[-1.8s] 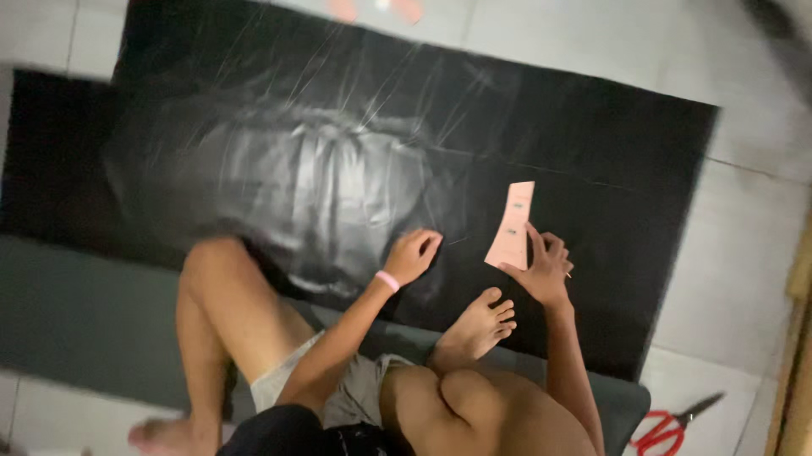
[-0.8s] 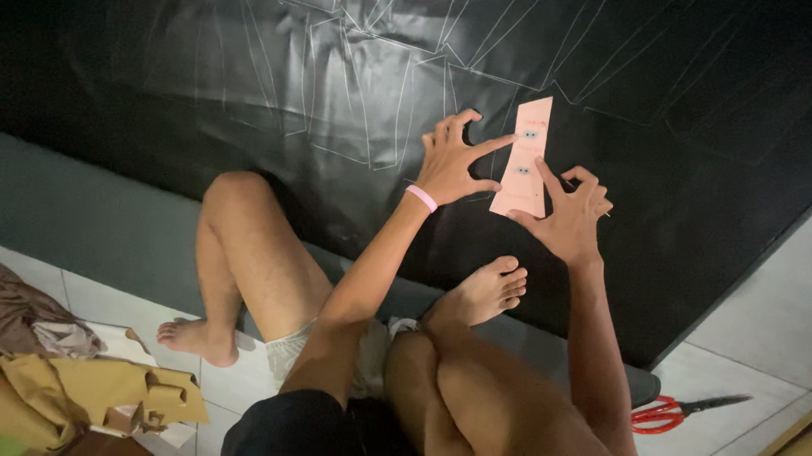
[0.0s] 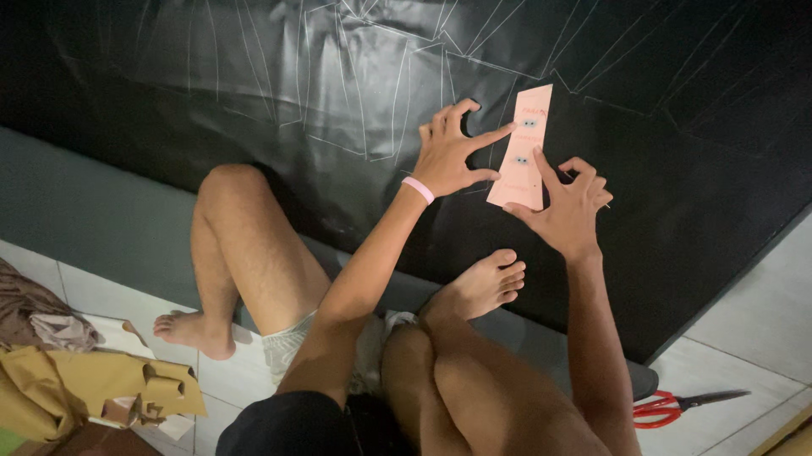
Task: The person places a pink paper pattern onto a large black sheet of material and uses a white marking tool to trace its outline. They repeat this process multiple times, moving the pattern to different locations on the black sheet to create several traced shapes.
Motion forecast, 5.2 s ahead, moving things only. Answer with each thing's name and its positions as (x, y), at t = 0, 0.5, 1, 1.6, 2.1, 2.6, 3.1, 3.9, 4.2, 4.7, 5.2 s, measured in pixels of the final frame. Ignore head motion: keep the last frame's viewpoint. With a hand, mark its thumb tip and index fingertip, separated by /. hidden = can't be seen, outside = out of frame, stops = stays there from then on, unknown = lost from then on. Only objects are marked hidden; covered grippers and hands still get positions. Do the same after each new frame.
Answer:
pink paper pattern: (523, 151) (522, 149) (525, 145) (524, 144) (524, 147) (528, 153) (528, 153) (526, 153) (527, 153) (517, 147) (574, 157)
thin marking tool: (608, 206) (607, 206) hidden hidden (552, 86) (540, 222) (538, 220) (530, 162) (542, 124) (609, 181) (671, 232)
left hand: (495, 184)/(511, 132) (496, 195)/(513, 130) (513, 191)/(529, 163) (489, 187)/(522, 154) (533, 187)/(533, 169) (509, 176)/(527, 164) (504, 178)/(528, 166) (501, 193)/(519, 177) (510, 188)/(532, 167) (512, 176)/(533, 158) (568, 177)/(546, 136)
right hand: (505, 209)/(537, 158) (503, 208)/(538, 158) (619, 156)/(624, 128) (511, 189)/(507, 177) (573, 89)/(563, 92) (559, 234)/(547, 229) (554, 232)/(542, 221) (553, 173)/(546, 166) (574, 139)/(563, 140) (593, 132)/(581, 130) (592, 213)/(627, 181)

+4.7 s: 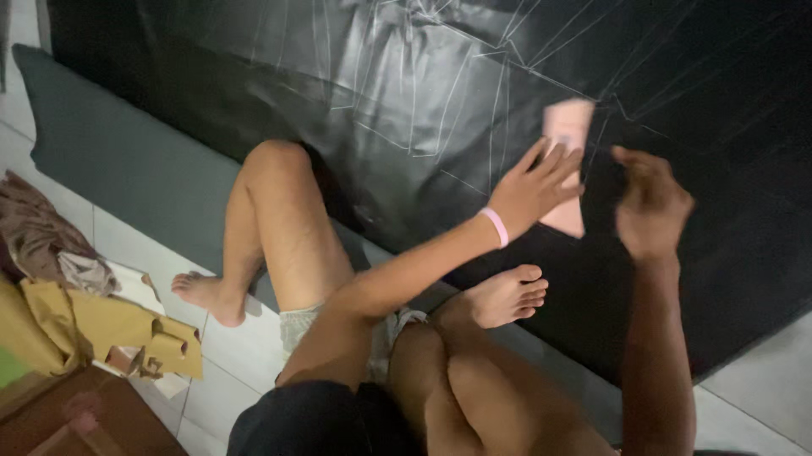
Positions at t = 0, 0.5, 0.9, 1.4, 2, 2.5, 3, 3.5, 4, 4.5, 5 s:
pink paper pattern: (562, 167) (619, 186) stops
thin marking tool: (651, 215) (705, 277) (713, 266) (715, 262) (716, 261) (717, 260) (702, 225) (685, 188) (667, 147) (662, 140) (663, 184)
left hand: (552, 195)/(576, 180) (609, 205)/(593, 161) (587, 230)/(606, 169) (588, 232)/(606, 166) (587, 238)/(605, 167) (601, 237)/(621, 209) (594, 244)/(625, 226) (602, 235)/(623, 221) (621, 222)/(618, 215) (628, 218)/(624, 206) (598, 219)/(622, 200)
right hand: (644, 164)/(632, 160) (626, 245)/(667, 219) (601, 246)/(645, 200) (600, 247)/(641, 202) (601, 253)/(641, 206) (616, 246)/(655, 200) (604, 258)/(594, 246) (635, 171)/(636, 162) (699, 163)/(690, 161) (682, 163)/(673, 149) (676, 219)/(669, 201)

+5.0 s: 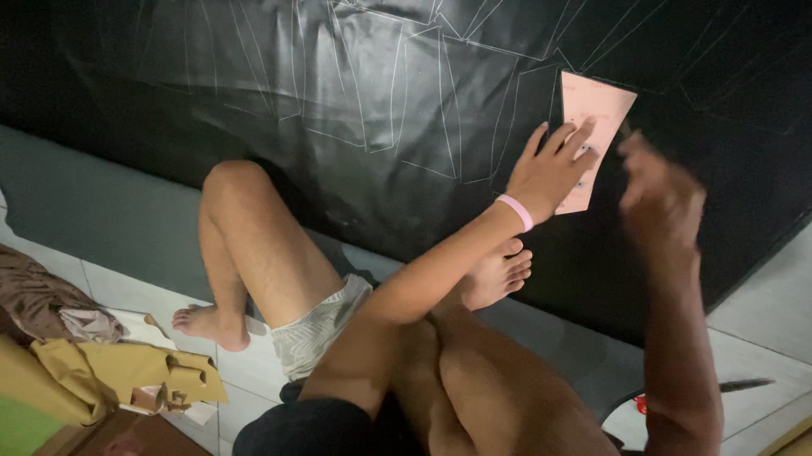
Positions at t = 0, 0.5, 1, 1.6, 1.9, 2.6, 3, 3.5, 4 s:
pink paper pattern: (587, 138) (585, 142) (588, 140) (589, 139) (588, 139) (585, 139) (587, 134) (622, 177) (625, 178)
thin marking tool: (625, 130) (572, 219) (572, 222) (589, 188) (588, 185) (615, 156) hidden hidden hidden
left hand: (568, 178)/(589, 154) (559, 200)/(587, 157) (561, 204)/(589, 145) (560, 198)/(590, 132) (559, 197)/(590, 129) (564, 182)/(604, 139) (583, 125)/(567, 120) (589, 195)/(611, 148) (592, 205)/(621, 151)
right hand: (645, 164)/(634, 147) (601, 237)/(587, 225) (604, 241)/(590, 230) (614, 207)/(605, 200) (612, 201)/(603, 195) (652, 173)/(633, 173) (693, 233)/(687, 230) (605, 229)/(644, 192) (605, 228)/(645, 192)

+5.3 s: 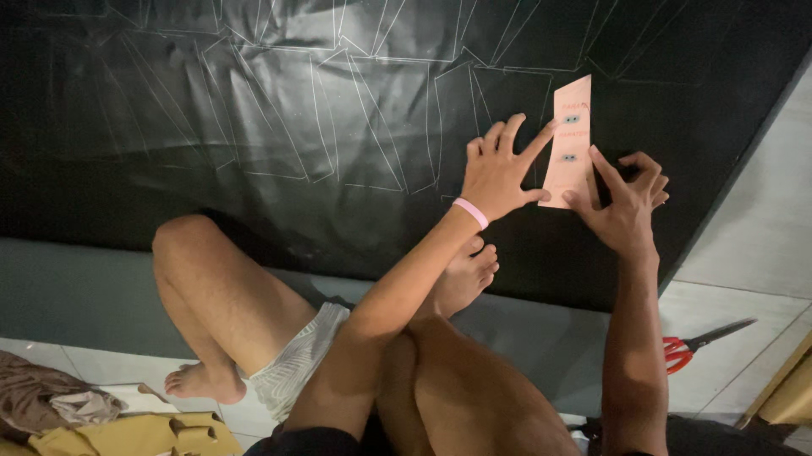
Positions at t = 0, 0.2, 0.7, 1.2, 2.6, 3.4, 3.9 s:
thin marking tool: hidden hidden hidden (563, 93) (549, 216) (582, 162) (582, 153)
left hand: (544, 198)/(551, 127) (558, 188)/(572, 152) (557, 198)/(572, 179) (562, 190)/(579, 165) (543, 196)/(567, 132) (545, 196)/(569, 128) (546, 193)/(563, 136)
right hand: (562, 201)/(593, 161) (625, 162)/(655, 138) (568, 215)/(550, 200) (593, 97)/(581, 102) (567, 237)/(559, 220) (605, 175)/(598, 168) (613, 157)/(603, 154)

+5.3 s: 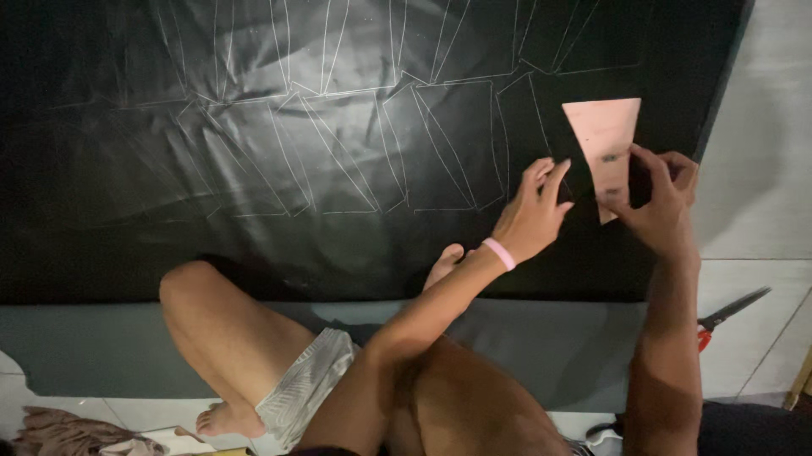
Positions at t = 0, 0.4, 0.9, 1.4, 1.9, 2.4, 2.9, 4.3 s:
pink paper pattern: (608, 152) (580, 128) (587, 133) stops
left hand: (572, 204)/(561, 160) (544, 172)/(549, 130) (544, 171)/(560, 132) (544, 172)/(560, 132) (544, 172)/(561, 132) (590, 163)/(602, 127) (580, 195)/(600, 164) (554, 169)/(560, 128)
right hand: (598, 197)/(632, 157) (589, 173)/(612, 135) (594, 191)/(616, 148) (592, 189)/(614, 146) (591, 188)/(615, 144) (607, 180)/(626, 145) (607, 192)/(623, 157) (599, 192)/(617, 159)

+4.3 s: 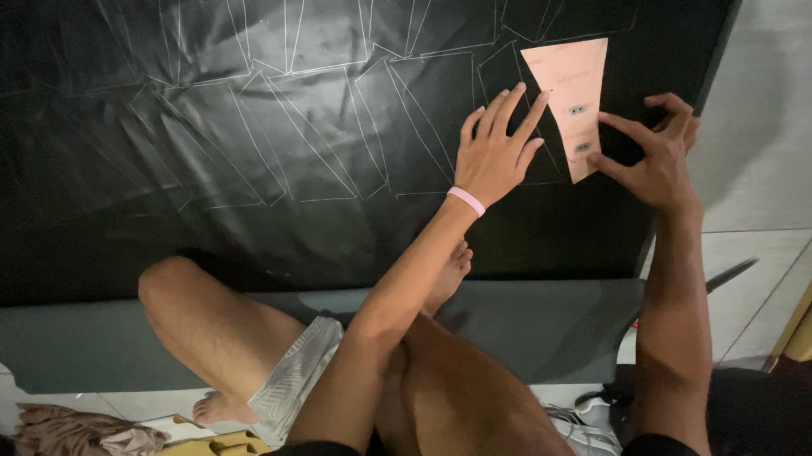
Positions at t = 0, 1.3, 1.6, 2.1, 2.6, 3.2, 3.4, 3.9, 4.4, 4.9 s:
pink paper pattern: (574, 103) (576, 103) (577, 102) (572, 95) (575, 102) (573, 102) (574, 102) (572, 103) (580, 92) (529, 69)
thin marking tool: hidden hidden hidden (551, 37) (622, 48) (593, 185) (614, 156) (592, 153) (611, 107) hidden
left hand: (540, 143)/(545, 98) (585, 147)/(595, 116) (601, 165)/(613, 134) (590, 133)/(587, 123) (572, 150)/(589, 115) (576, 157)/(585, 117) (571, 166)/(584, 117) (576, 162)/(587, 88) (572, 145)/(589, 102) (546, 132)/(559, 53)
right hand: (588, 165)/(606, 129) (609, 197)/(583, 180) (600, 162)/(584, 157) (580, 57)/(566, 54) (661, 77)/(646, 67) (628, 197)/(622, 194) (649, 167)/(634, 168) (627, 160)/(616, 163) (641, 114)/(627, 114) (655, 86)/(642, 85)

